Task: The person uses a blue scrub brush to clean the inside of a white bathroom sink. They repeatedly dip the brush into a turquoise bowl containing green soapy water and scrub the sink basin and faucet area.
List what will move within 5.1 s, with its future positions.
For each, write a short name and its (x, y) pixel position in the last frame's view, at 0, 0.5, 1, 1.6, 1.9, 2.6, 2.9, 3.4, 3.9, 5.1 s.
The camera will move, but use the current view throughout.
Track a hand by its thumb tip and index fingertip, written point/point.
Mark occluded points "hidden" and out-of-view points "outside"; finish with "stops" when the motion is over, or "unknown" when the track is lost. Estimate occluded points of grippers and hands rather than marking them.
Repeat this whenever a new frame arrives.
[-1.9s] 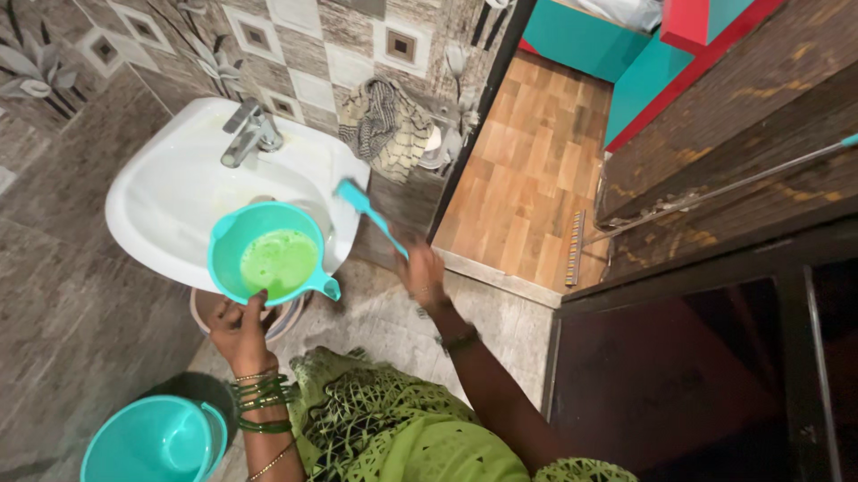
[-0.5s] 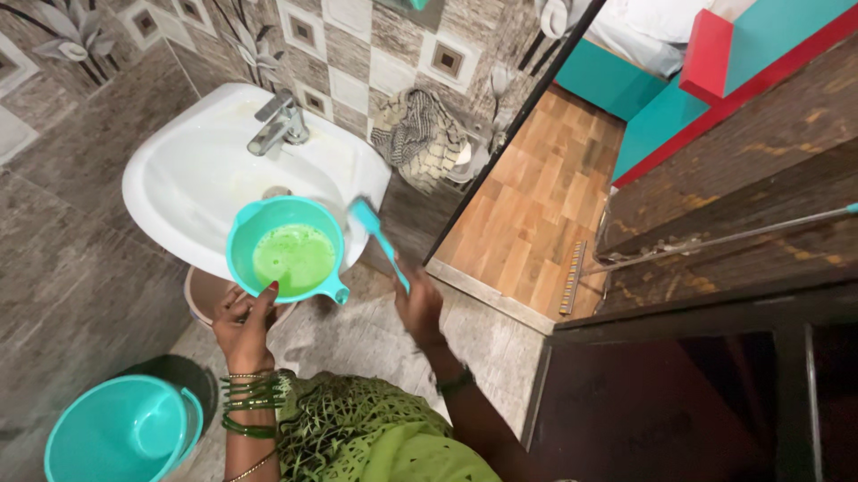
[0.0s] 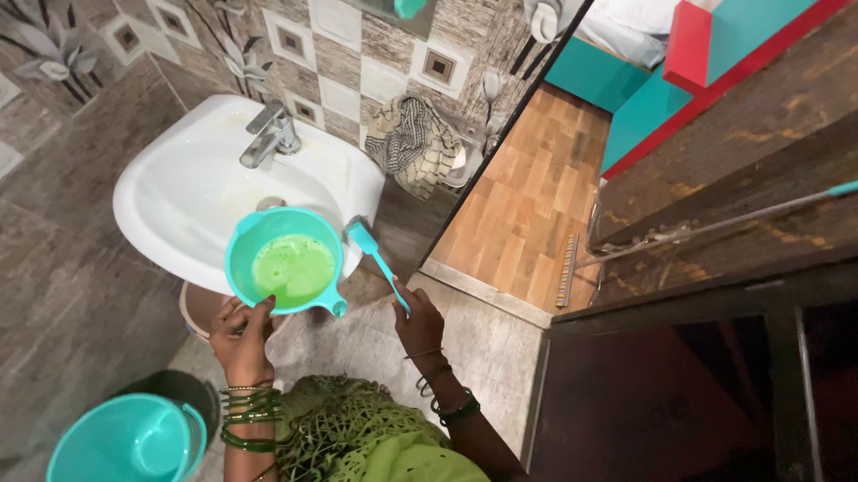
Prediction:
turquoise plastic bowl with handle: (284, 260) (267, 257) (249, 250) (254, 245) (252, 250) (242, 260) (223, 264) (170, 266) (138, 253) (136, 285)
blue scrub brush: (381, 265) (386, 195) (370, 222) (354, 236) (349, 259) (301, 227) (198, 291) (138, 291) (91, 271) (279, 250)
left hand: (267, 303)/(268, 309) (234, 293)/(227, 309) (211, 278)/(202, 293) (212, 273)/(208, 280) (207, 275)/(204, 279) (203, 287)/(195, 297) (187, 295)/(179, 303) (140, 304)/(128, 313) (119, 294)/(109, 308) (146, 331)/(157, 345)
right hand: (396, 301)/(395, 277) (400, 232)/(398, 208) (372, 260)/(378, 240) (356, 278)/(361, 253) (349, 301)/(354, 275) (305, 277)/(316, 252) (236, 344)/(240, 322) (177, 320)/(160, 299) (139, 308)/(135, 286) (305, 259)/(295, 256)

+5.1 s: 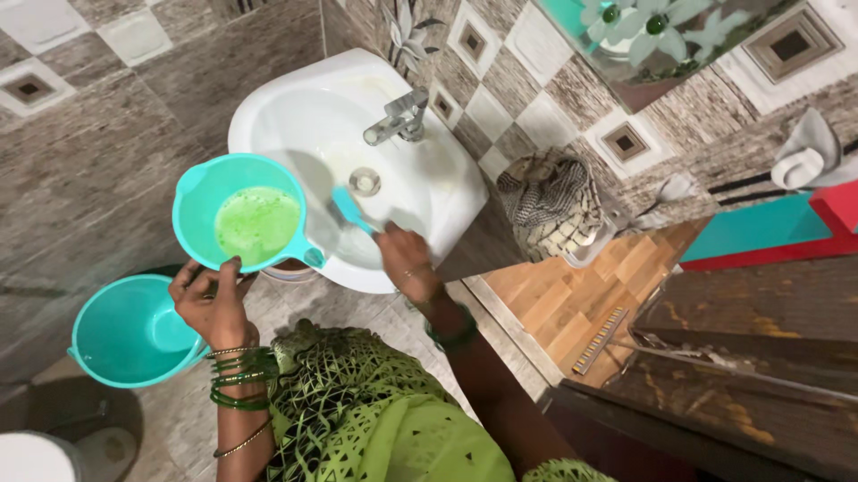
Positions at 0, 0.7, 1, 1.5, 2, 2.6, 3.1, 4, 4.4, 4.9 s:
turquoise plastic bowl with handle: (240, 212) (242, 204) (220, 193) (130, 180) (121, 165) (121, 167) (152, 170) (165, 169) (171, 174) (251, 199)
blue scrub brush: (367, 228) (305, 180) (303, 158) (277, 152) (292, 137) (263, 169) (299, 156) (385, 234) (312, 233) (402, 224)
left hand: (232, 259)/(235, 276) (219, 246)/(222, 257) (190, 237)/(185, 243) (103, 225)/(105, 243) (88, 206)/(89, 224) (85, 208)/(81, 228) (109, 208)/(102, 225) (122, 208)/(118, 220) (133, 216)/(135, 225) (218, 240)/(217, 252)
right hand: (388, 246)/(379, 240) (327, 218)/(318, 193) (292, 188)/(302, 164) (268, 164)/(284, 151) (281, 151)/(300, 140) (271, 192)/(277, 173) (302, 186)/(305, 167) (396, 265)/(394, 258) (326, 266)/(324, 250) (403, 247)/(402, 249)

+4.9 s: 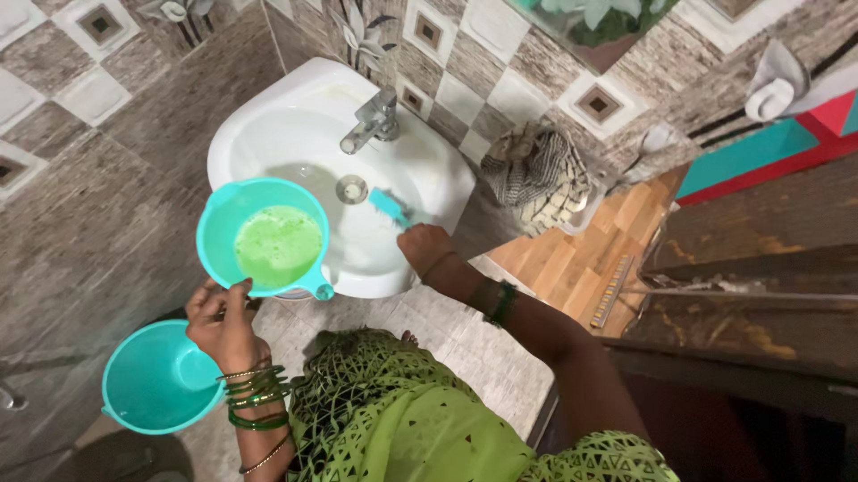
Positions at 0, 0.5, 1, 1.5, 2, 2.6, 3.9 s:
turquoise plastic bowl with handle: (263, 236) (231, 260) (186, 261) (160, 264) (131, 242) (132, 230) (143, 235)
blue scrub brush: (408, 224) (340, 169) (272, 214) (259, 124) (296, 68) (320, 63) (273, 191)
left hand: (243, 282)/(244, 294) (222, 311)/(226, 325) (180, 314)/(189, 327) (152, 317)/(160, 331) (121, 294)/(126, 310) (115, 279)/(120, 298) (125, 287)/(128, 301)
right hand: (414, 245)/(413, 247) (362, 197)/(351, 182) (311, 240)/(291, 213) (279, 155)/(265, 133) (301, 89)/(301, 84) (325, 84)/(329, 85) (288, 219)/(289, 201)

